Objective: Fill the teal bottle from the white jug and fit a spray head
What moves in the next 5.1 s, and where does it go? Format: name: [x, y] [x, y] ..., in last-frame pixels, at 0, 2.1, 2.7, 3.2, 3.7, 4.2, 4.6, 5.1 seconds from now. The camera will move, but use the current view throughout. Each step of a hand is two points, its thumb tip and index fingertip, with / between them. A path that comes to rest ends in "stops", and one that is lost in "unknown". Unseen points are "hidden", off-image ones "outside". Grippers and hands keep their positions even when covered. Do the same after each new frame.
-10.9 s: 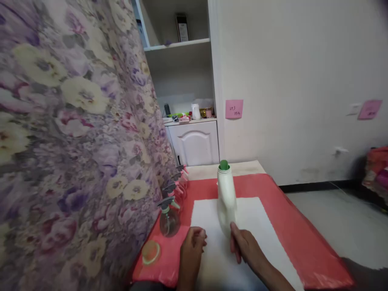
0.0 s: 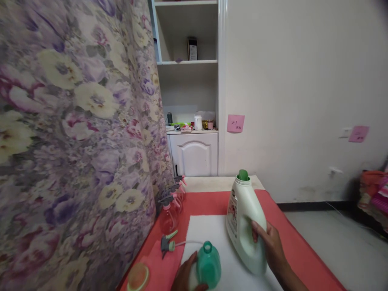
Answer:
teal plastic bottle: [209, 266] [213, 247] [210, 250] stops
white jug with green spout: [246, 224] hidden [273, 249] [268, 252] [271, 248] [270, 246] stops
left hand: [205, 283]/[197, 254] [218, 241]/[219, 225] [215, 242]/[217, 230] [217, 242]/[219, 230] [218, 241]/[219, 232] [217, 240]/[219, 232] stops

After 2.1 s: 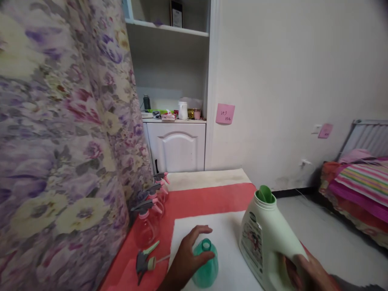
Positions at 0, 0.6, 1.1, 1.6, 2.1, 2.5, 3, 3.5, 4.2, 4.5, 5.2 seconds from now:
teal plastic bottle: [206, 264] [202, 270] [202, 274] [202, 274] stops
white jug with green spout: hidden [273, 257] [269, 263] [271, 258] [271, 257] [272, 256] [272, 256] [274, 256] stops
left hand: [212, 256]/[211, 234] [208, 259]/[209, 241] [210, 256]/[212, 240] [211, 256]/[212, 243] stops

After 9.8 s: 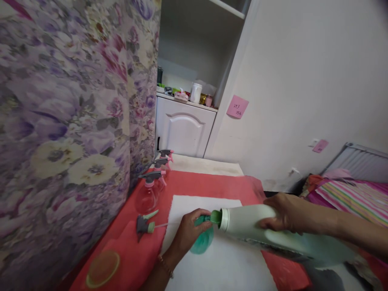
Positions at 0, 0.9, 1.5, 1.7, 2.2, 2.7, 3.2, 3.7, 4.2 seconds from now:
white jug with green spout: [272, 231] [272, 231] [272, 231] [272, 234] [270, 247] [237, 205] [224, 196] stops
left hand: [211, 223]/[213, 217] [211, 223]/[213, 218] [211, 223]/[213, 217] [210, 222]/[212, 217] [208, 221]/[212, 216] [196, 207]/[203, 207] [194, 206]/[200, 208] [194, 207]/[200, 209] [191, 211]/[194, 212]
right hand: [261, 223]/[268, 221] [261, 224]/[269, 221] [260, 223]/[268, 222] [260, 225]/[268, 226] [262, 228]/[269, 235] [248, 197]/[255, 213] [231, 195]/[233, 205] [227, 206]/[229, 205] [260, 250]/[258, 243]

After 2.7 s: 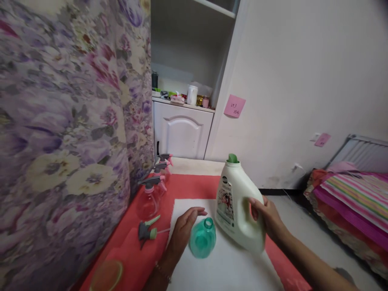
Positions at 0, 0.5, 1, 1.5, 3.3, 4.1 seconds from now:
teal plastic bottle: [203, 238] [203, 238] [203, 238] [203, 238] [211, 244] [218, 256]
white jug with green spout: [238, 206] [225, 197] stops
left hand: [197, 211]/[204, 211] [194, 210]/[201, 212] [195, 211]/[201, 213] [192, 215]/[195, 216] [219, 253]/[202, 226] outside/[177, 267]
right hand: [249, 198]/[257, 214] [232, 197]/[234, 206] [228, 208]/[230, 207] [265, 252]/[263, 243] [267, 275]/[260, 266] [265, 277]/[260, 268]

